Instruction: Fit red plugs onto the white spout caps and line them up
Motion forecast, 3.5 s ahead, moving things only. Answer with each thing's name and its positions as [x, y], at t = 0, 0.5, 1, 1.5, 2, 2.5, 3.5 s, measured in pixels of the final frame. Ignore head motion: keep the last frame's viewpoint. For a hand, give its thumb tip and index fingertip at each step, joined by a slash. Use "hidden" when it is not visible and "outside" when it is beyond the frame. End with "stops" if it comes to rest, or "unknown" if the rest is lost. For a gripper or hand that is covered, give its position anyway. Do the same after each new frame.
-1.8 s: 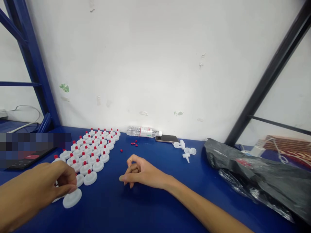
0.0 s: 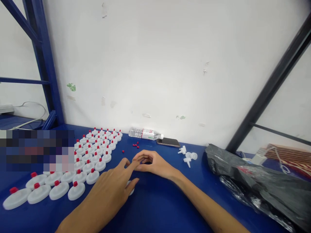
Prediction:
white spout cap: [130, 188] [127, 185] [127, 182] [129, 178] [128, 179] [128, 181] [126, 191]
small red plug: [123, 151] [123, 151] [126, 159] [131, 168] [129, 171] [127, 174] hidden
left hand: [133, 176]/[138, 165] [129, 183]/[129, 168] [125, 186]/[127, 180] [128, 182]/[128, 177] [129, 183]/[127, 176] [131, 185]/[128, 176] [126, 178]/[126, 183]
right hand: [135, 171]/[133, 161] [132, 153]/[130, 150] [122, 159]/[129, 158] [130, 170]/[129, 168] [128, 176]/[125, 167] [127, 175]/[126, 172] [124, 193]/[127, 171]

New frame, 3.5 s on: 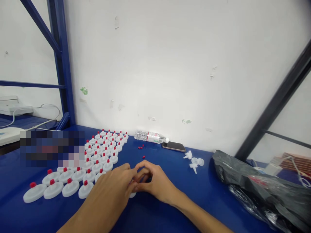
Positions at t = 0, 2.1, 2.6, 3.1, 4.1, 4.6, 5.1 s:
white spout cap: [132, 193] [100, 187] stops
white spout cap: hidden [164, 161] [157, 172] [157, 172] [145, 173] stops
small red plug: [144, 157] [144, 157] [144, 157] [145, 160] [149, 168] stops
left hand: [132, 180]/[132, 185] [100, 179]/[100, 182] [101, 179]/[100, 183] [138, 184]/[138, 187] [143, 189]/[149, 176] stops
right hand: [131, 195]/[134, 173] [165, 156]/[164, 160] [151, 158]/[147, 154] [145, 166]/[146, 165] [149, 168]/[149, 170] stops

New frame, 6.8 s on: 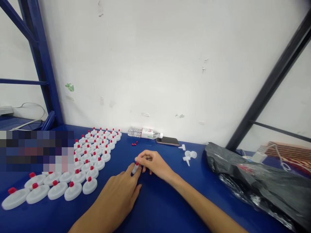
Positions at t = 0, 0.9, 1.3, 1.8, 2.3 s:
white spout cap: [135, 169] [121, 163] stops
white spout cap: [187, 159] [186, 161] [154, 173] [144, 184] [140, 184]
small red plug: [137, 164] [122, 157] stops
left hand: [136, 182]/[141, 170] [127, 179]/[128, 162] [137, 190]/[148, 175] [138, 180]/[146, 180] [137, 178]/[142, 182]
right hand: [136, 157]/[137, 161] [184, 160]/[183, 161] [154, 175]/[150, 169] [143, 176]/[139, 174] [137, 141]/[143, 146]

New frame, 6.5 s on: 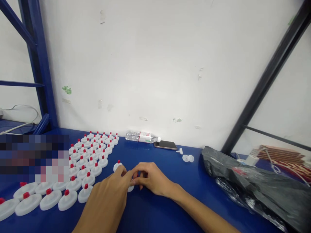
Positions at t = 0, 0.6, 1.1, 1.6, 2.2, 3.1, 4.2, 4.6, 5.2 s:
white spout cap: [130, 187] [120, 180] [118, 178] [119, 178] [115, 177] stops
white spout cap: [186, 158] [186, 158] [188, 160] [176, 167] [161, 167] [138, 190] [134, 187] stops
white spout cap: [191, 159] hidden hidden [180, 159] [176, 159] [165, 160] stops
small red plug: hidden [151, 171] [151, 171] [151, 171] [151, 171] hidden [136, 179] hidden hidden
left hand: [119, 180]/[131, 176] [116, 170]/[117, 179] [115, 169]/[113, 179] [114, 171]/[113, 179] [135, 182]/[133, 171] [136, 190]/[137, 181] [131, 192]/[130, 188] stops
right hand: [128, 184]/[129, 181] [173, 138]/[175, 145] [180, 152]/[187, 155] [168, 153]/[177, 160] [151, 161]/[154, 167] [145, 167]/[151, 171] [134, 184]/[135, 181] [132, 184]/[133, 182] [132, 183]/[131, 182]

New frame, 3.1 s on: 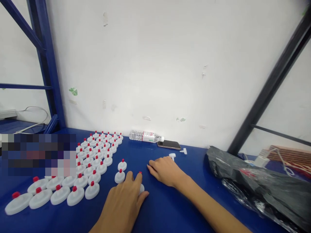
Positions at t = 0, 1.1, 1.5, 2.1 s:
left hand: [140, 189]/[141, 179] [135, 190]/[134, 187] stops
right hand: [148, 166]/[154, 170] [138, 182]/[138, 179] [136, 183]/[137, 181] [136, 181]/[135, 181]

